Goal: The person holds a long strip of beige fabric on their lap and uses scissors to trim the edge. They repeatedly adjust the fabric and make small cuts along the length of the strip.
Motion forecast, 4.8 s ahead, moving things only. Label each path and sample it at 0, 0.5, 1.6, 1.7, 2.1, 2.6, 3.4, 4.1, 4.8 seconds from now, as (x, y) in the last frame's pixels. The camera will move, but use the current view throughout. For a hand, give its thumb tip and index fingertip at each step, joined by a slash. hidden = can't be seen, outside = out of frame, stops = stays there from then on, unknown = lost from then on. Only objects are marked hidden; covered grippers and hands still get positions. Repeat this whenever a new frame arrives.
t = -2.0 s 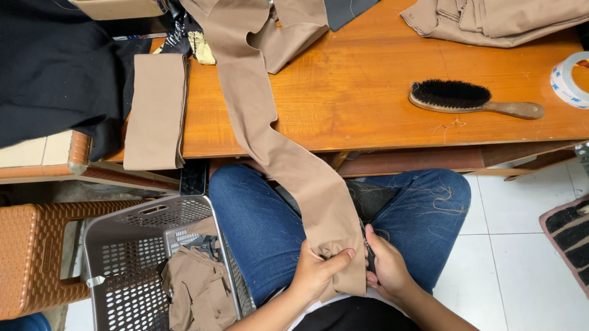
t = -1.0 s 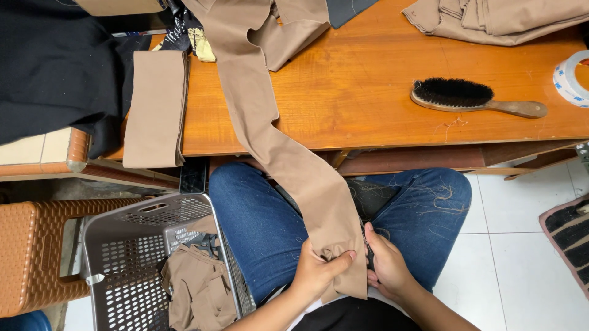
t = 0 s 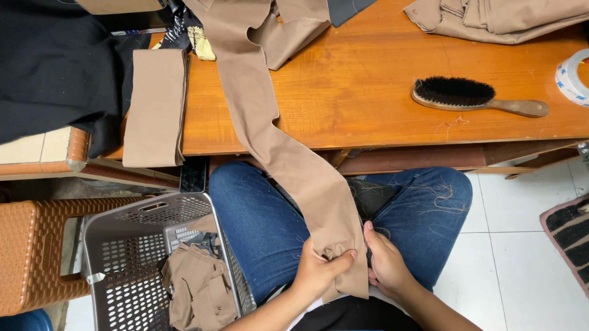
left hand: (355, 252)/(351, 237) (354, 251)/(351, 237) (357, 255)/(352, 238) (357, 254)/(352, 239) (356, 253)/(351, 238) (357, 253)/(353, 237) (356, 252)/(351, 234) (332, 229)/(331, 210) (337, 233)/(330, 222)
right hand: (367, 225)/(352, 246) (367, 224)/(354, 249) (367, 218)/(358, 248) (367, 219)/(357, 246) (366, 219)/(354, 245) (367, 218)/(341, 227) (367, 217)/(355, 240) (357, 260)/(344, 247) (362, 228)/(344, 232)

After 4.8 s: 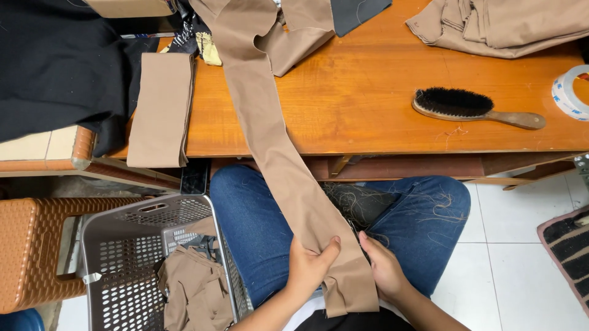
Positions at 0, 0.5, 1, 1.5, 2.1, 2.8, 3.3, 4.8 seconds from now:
left hand: (338, 237)/(331, 226) (342, 236)/(321, 217) (341, 238)/(321, 216) (343, 241)/(323, 222) (342, 242)/(322, 221) (342, 241)/(323, 222) (343, 241)/(323, 222) (346, 246)/(327, 223)
right hand: (362, 234)/(344, 237) (361, 244)/(351, 250) (356, 241)/(344, 252) (356, 239)/(342, 249) (355, 238)/(350, 257) (357, 240)/(349, 248) (355, 240)/(341, 248) (356, 237)/(344, 248)

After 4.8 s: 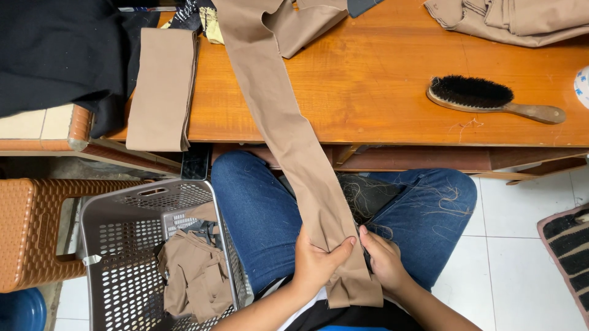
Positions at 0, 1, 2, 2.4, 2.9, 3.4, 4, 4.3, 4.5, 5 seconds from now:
left hand: (353, 238)/(333, 215) (354, 239)/(335, 216) (357, 246)/(342, 223) (358, 247)/(342, 223) (357, 246)/(343, 223) (341, 237)/(323, 210) (336, 222)/(336, 209) (344, 226)/(340, 217) (343, 227)/(343, 220) (349, 228)/(334, 219)
right hand: (362, 229)/(349, 240) (362, 227)/(354, 243) (365, 226)/(354, 242) (363, 224)/(351, 239) (362, 223)/(347, 232) (355, 241)/(357, 249) (356, 253)/(356, 256) (368, 235)/(350, 237) (365, 232)/(353, 242) (365, 232)/(347, 237)

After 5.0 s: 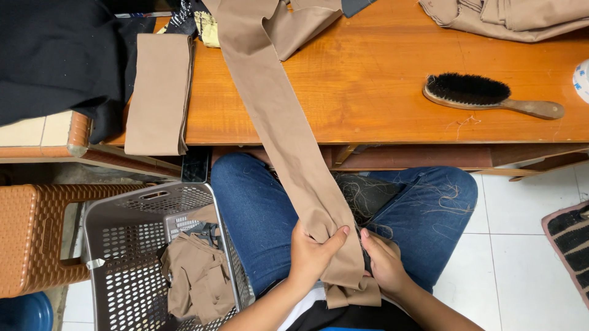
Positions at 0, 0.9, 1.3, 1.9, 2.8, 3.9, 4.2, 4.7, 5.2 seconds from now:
left hand: (346, 228)/(331, 219) (347, 229)/(332, 222) (347, 229)/(332, 224) (349, 230)/(334, 224) (348, 229)/(334, 231) (348, 234)/(330, 222) stops
right hand: (363, 231)/(345, 237) (363, 230)/(356, 248) (363, 231)/(358, 249) (361, 228)/(359, 249) (363, 230)/(362, 249) (359, 226)/(354, 247) (359, 226)/(357, 247) stops

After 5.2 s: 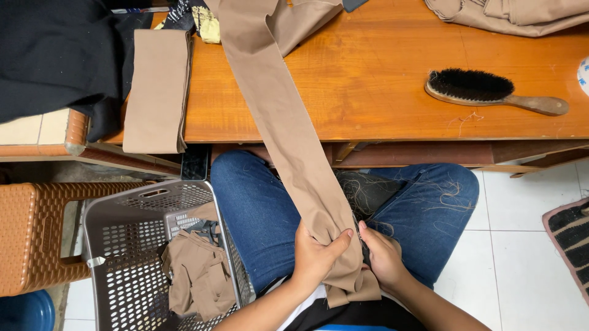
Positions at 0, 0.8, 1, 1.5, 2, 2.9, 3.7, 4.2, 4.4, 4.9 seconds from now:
small black scissors: (363, 244) (361, 241) (361, 241) (362, 240) (359, 238) (360, 236) (357, 229) (355, 226) (355, 226) (355, 221)
right hand: (362, 225)/(361, 244) (359, 222)/(352, 238) (359, 221)/(351, 239) (361, 221)/(354, 239) (357, 215)/(349, 234) (357, 214)/(344, 230) (354, 206)/(342, 219) (352, 205)/(334, 210) (352, 205)/(332, 209) (351, 199)/(335, 206)

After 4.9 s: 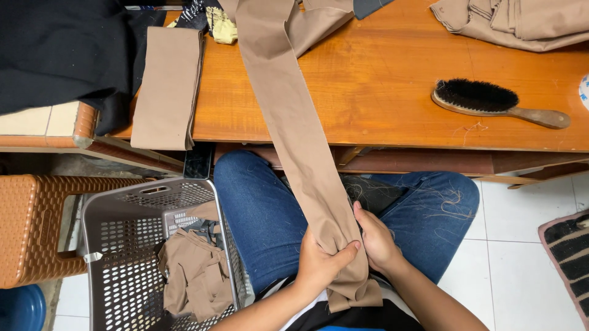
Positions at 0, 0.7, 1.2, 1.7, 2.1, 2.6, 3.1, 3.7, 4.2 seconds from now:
small black scissors: (359, 225) hidden hidden (355, 220) (352, 215) stops
right hand: (356, 203)/(339, 210) (355, 200)/(334, 209) (354, 200)/(333, 208) (352, 197)/(337, 207) (352, 194)/(337, 201) (352, 193)/(333, 200) stops

